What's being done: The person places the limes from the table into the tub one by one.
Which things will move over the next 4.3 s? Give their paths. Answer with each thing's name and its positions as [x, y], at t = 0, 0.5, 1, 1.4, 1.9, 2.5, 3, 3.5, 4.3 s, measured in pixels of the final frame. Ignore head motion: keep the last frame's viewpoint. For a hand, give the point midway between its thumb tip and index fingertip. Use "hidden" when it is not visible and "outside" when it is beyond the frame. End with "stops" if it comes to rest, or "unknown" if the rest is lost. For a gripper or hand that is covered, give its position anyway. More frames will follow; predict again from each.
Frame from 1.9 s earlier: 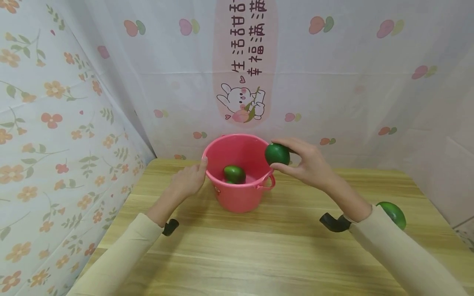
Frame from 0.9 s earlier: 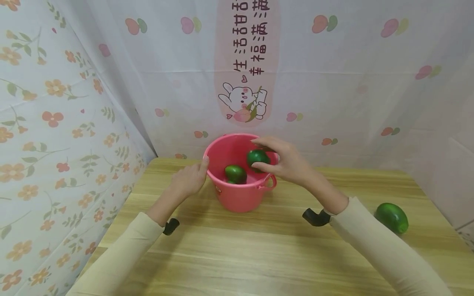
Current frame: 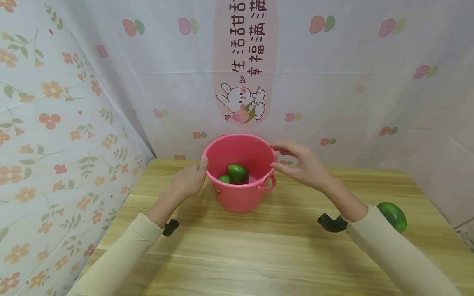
right hand: [272, 159] [284, 161] [292, 164] [300, 166] [309, 169] [319, 173] [324, 174] [330, 175] [343, 177]

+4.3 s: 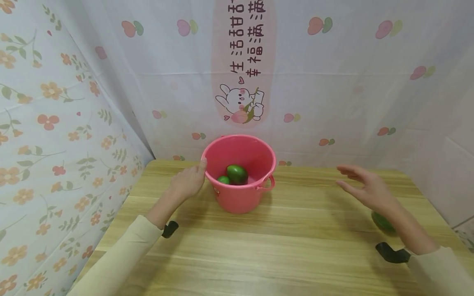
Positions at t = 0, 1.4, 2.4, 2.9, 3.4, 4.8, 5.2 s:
green lime: [387, 220] [387, 220] [387, 220] [386, 219] [381, 215] [358, 205] [351, 199]
right hand: [342, 177] [358, 194] [374, 208] [372, 209] [367, 208] [349, 198] [342, 192]

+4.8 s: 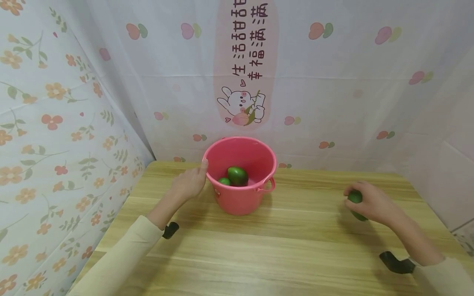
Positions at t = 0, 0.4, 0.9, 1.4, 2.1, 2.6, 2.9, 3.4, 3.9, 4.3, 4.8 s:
green lime: [359, 205] [352, 199] [345, 194] [339, 189] [334, 186] [332, 184] [329, 182] [321, 176] [312, 168] [303, 164] [292, 160]
right hand: [349, 200] [342, 194] [337, 188] [332, 184] [327, 181] [325, 179] [323, 176] [314, 170] [305, 163] [295, 158] [283, 155]

